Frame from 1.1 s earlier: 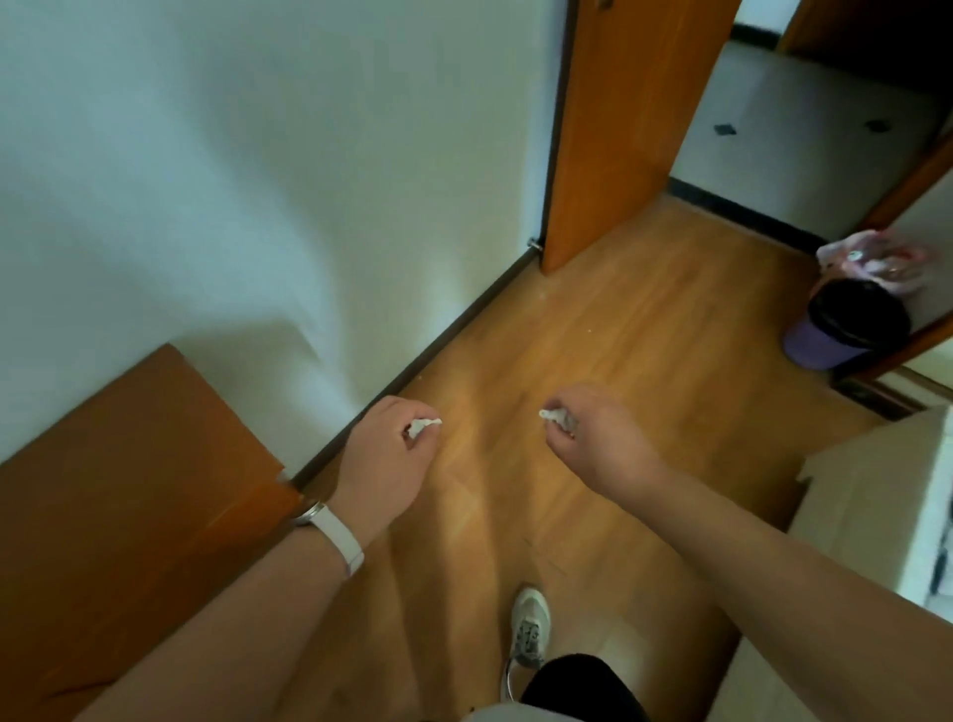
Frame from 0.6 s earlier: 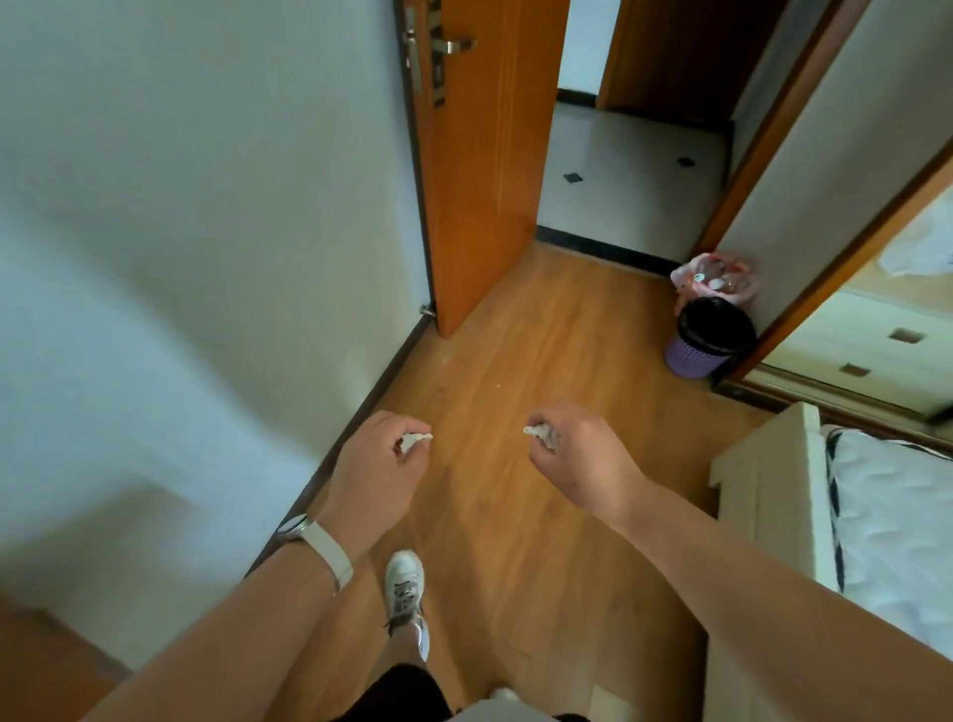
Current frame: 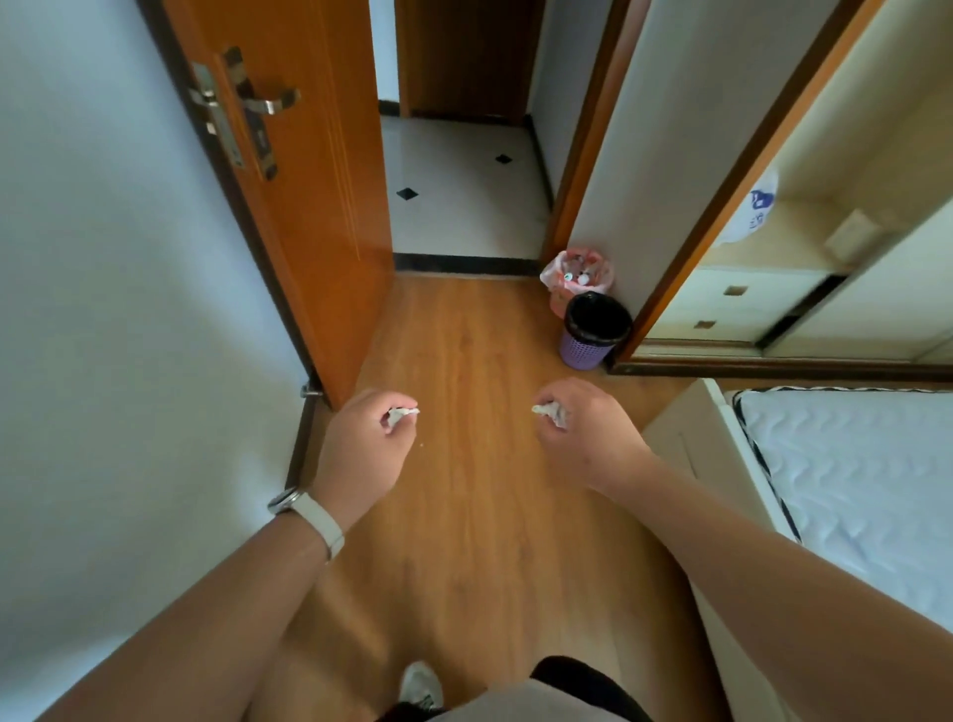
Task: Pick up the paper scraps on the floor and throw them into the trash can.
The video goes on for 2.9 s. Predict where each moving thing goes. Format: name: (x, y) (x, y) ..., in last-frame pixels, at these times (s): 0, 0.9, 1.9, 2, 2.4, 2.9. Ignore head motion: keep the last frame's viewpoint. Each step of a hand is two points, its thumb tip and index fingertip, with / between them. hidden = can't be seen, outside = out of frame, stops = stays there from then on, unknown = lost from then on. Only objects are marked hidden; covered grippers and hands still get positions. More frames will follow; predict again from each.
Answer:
crumpled white paper scrap: (398, 417) (533, 220) (590, 146) (592, 149) (610, 179) (616, 235)
crumpled white paper scrap: (551, 412) (615, 237) (647, 172) (648, 173) (653, 199) (644, 255)
left hand: (409, 417)/(416, 405) (540, 221)/(544, 216) (593, 145)/(598, 146) (594, 149)/(599, 150) (612, 179)/(617, 180) (617, 234)/(619, 236)
right hand: (540, 420)/(533, 403) (606, 239)/(603, 229) (643, 172)/(643, 170) (644, 172)/(644, 171) (652, 198)/(650, 199) (645, 255)/(642, 254)

